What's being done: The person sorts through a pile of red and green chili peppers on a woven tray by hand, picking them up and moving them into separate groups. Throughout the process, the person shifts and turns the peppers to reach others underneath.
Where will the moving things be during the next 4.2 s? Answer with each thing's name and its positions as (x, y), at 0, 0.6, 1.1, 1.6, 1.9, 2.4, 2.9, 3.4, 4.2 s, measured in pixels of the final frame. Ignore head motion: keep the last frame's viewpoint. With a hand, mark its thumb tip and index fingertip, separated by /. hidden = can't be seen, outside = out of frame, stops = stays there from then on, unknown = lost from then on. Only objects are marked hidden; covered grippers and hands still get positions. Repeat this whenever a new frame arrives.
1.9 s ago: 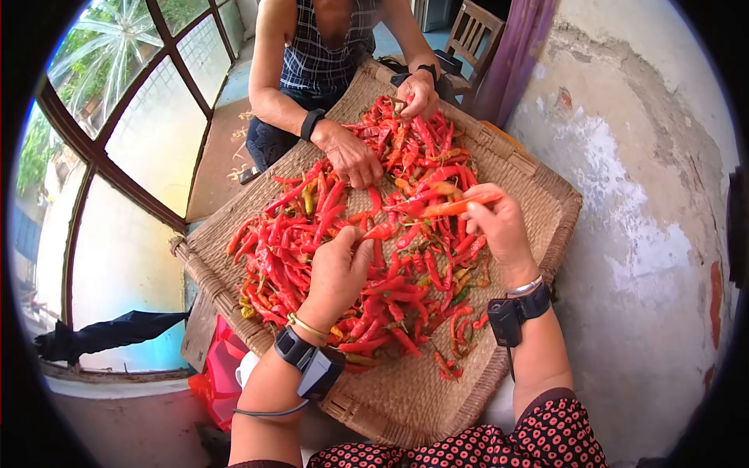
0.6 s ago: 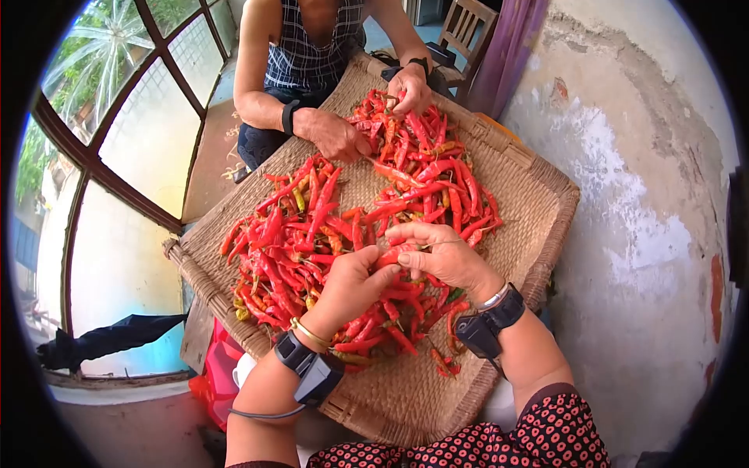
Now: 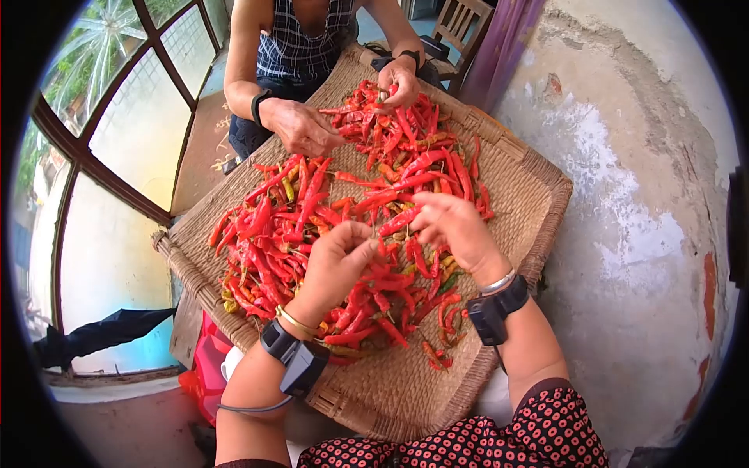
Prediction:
slender red chili: hidden hidden hidden hidden (392, 258) (405, 222) (410, 219) hidden hidden
curved red chili: hidden hidden hidden hidden hidden hidden (414, 186) (402, 188) (433, 185)
left hand: (374, 242)/(374, 241) (366, 237)/(367, 226) (358, 232)/(357, 218) (376, 291)/(374, 267) (371, 281)/(373, 267) (373, 270)/(376, 264) (356, 239)/(355, 216) (377, 275)/(374, 251) (354, 225)/(358, 220)
right hand: (428, 206)/(416, 201) (420, 223)/(418, 228) (396, 256)/(395, 261) (398, 251)/(391, 226) (406, 254)/(400, 246) (426, 212)/(427, 202) (428, 263)/(434, 257) (424, 204)/(427, 188) (466, 183)/(458, 174)

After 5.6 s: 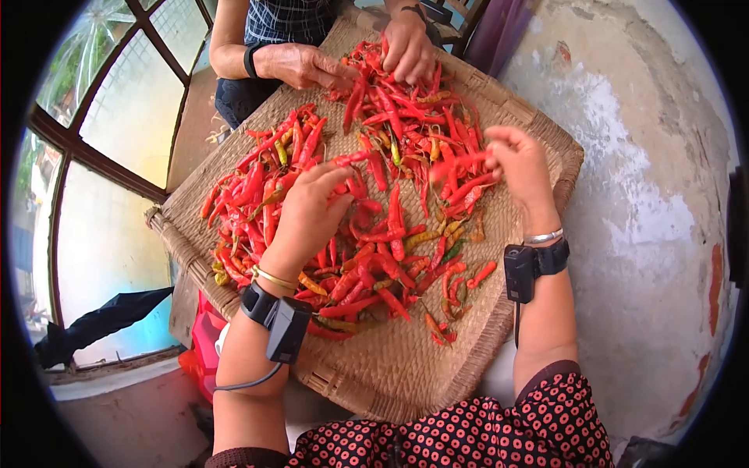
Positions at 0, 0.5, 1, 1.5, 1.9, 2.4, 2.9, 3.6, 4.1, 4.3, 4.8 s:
left hand: (346, 194)/(349, 172) (387, 264)/(387, 248) (400, 242)/(392, 233) (358, 187)/(355, 177) (342, 222)/(341, 203) (359, 201)/(366, 197) (350, 174)/(346, 149) (374, 251)/(364, 246) (386, 230)/(382, 223) (386, 226)/(383, 218) (382, 283)/(367, 267)
right hand: (490, 147)/(480, 138) (407, 215)/(398, 199) (405, 207)/(389, 198) (409, 225)/(393, 200) (415, 245)/(414, 234) (458, 148)/(451, 144) (403, 252)/(400, 236) (430, 202)/(425, 197) (407, 236)/(403, 224) (416, 229)/(417, 227) (425, 229)/(416, 213)

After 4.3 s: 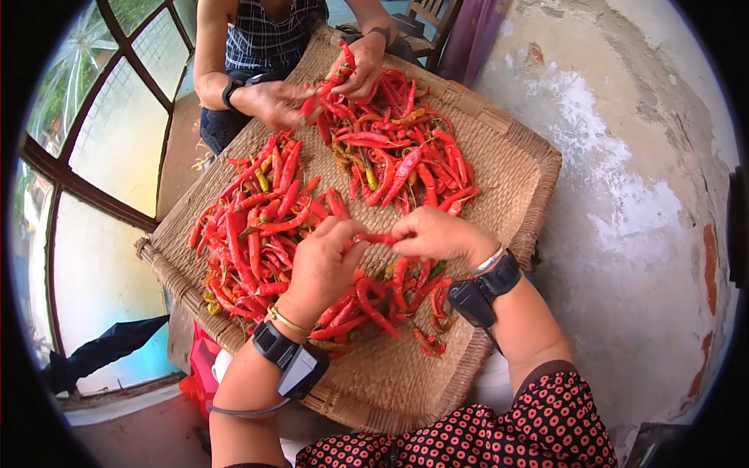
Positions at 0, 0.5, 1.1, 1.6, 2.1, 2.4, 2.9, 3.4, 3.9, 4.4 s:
bright red chili: hidden hidden (411, 226) (403, 189) (390, 165) hidden hidden hidden hidden hidden
left hand: (365, 247)/(361, 240) (367, 302)/(351, 287) (353, 267)/(342, 261) (348, 258)/(335, 254) (350, 260)/(342, 257) (349, 258)/(340, 255) (350, 235)/(347, 234) (358, 260)/(355, 240) (359, 288)/(353, 276) (357, 253)/(350, 247)
right hand: (395, 248)/(397, 245) (405, 246)/(395, 232) (421, 256)/(417, 254) (434, 196)/(434, 186) (417, 257)/(416, 252) (423, 254)/(422, 249) (435, 189)/(431, 178) (402, 237)/(395, 218) (433, 177)/(435, 168) (414, 253)/(416, 245)

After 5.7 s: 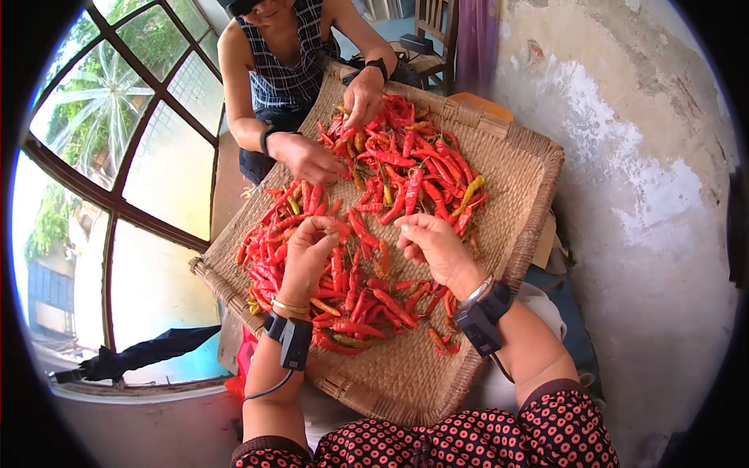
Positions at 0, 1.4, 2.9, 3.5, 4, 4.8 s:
left hand: (337, 233)/(336, 226) (397, 191)/(392, 184) (373, 217)/(362, 217) (400, 228)/(393, 229) (419, 215)/(424, 191) (445, 265)/(434, 260)
right hand: (406, 225)/(396, 225) (428, 216)/(419, 217) (426, 217)/(417, 217) (424, 220)/(415, 221) (430, 215)/(421, 216) (485, 186)/(476, 182)

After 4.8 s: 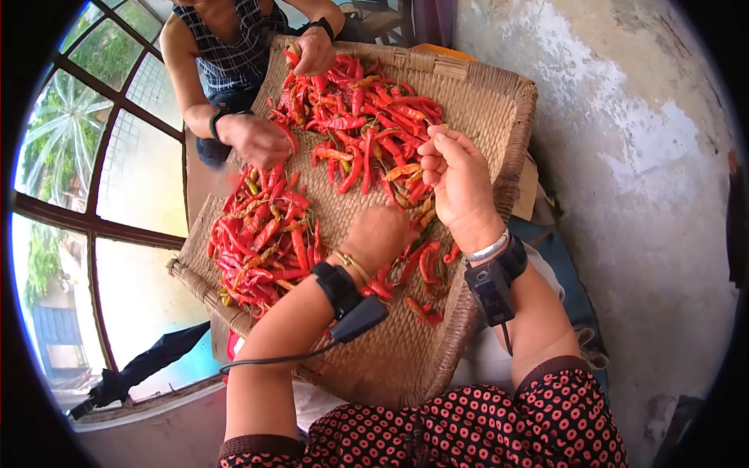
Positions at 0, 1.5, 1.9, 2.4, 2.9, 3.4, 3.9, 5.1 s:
left hand: (413, 228)/(401, 224) (399, 228)/(388, 216) (275, 240)/(246, 219) (349, 262)/(356, 237) (348, 266)/(350, 245) (343, 264)/(340, 254) (346, 270)/(356, 260) (343, 249)/(332, 247)
right hand: (442, 134)/(432, 130) (421, 142)/(413, 139) (408, 146)/(398, 145) (384, 169)/(376, 171) (353, 228)/(355, 217) (374, 175)/(375, 174) (330, 210)/(331, 209) (373, 224)/(367, 213)

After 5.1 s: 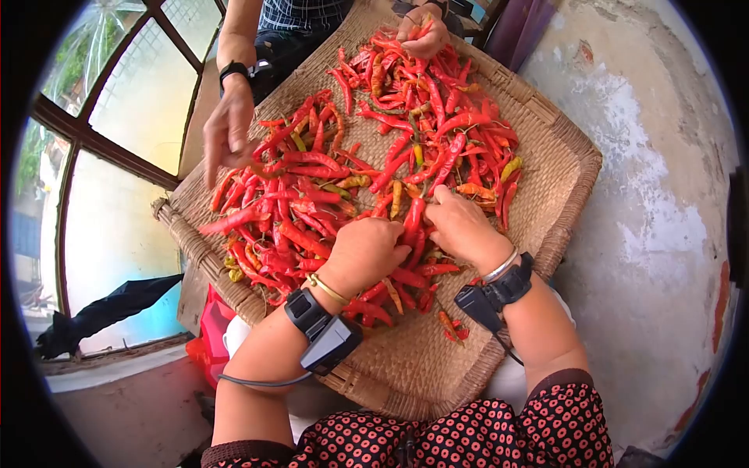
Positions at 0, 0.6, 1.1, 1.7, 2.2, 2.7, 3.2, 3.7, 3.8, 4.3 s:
thick red chili: (413, 220) (416, 204) (435, 226) hidden hidden hidden hidden hidden hidden hidden
short red chili: hidden hidden hidden hidden hidden (453, 221) (460, 189) hidden hidden hidden
left hand: (405, 250)/(390, 243) (406, 228)/(395, 229) (422, 244)/(416, 241) (393, 237)/(391, 209) (397, 239)/(401, 234) (376, 167)/(366, 134) (422, 244)/(412, 237) (409, 276)/(400, 259) (407, 269)/(395, 255) (393, 254)/(378, 250)
right hand: (438, 230)/(437, 218) (525, 146)/(525, 136) (438, 221)/(433, 216) (433, 218)/(427, 191) (439, 232)/(437, 226) (458, 207)/(455, 209) (473, 174)/(466, 172) (429, 239)/(415, 216) (427, 252)/(410, 230) (440, 258)/(440, 247)

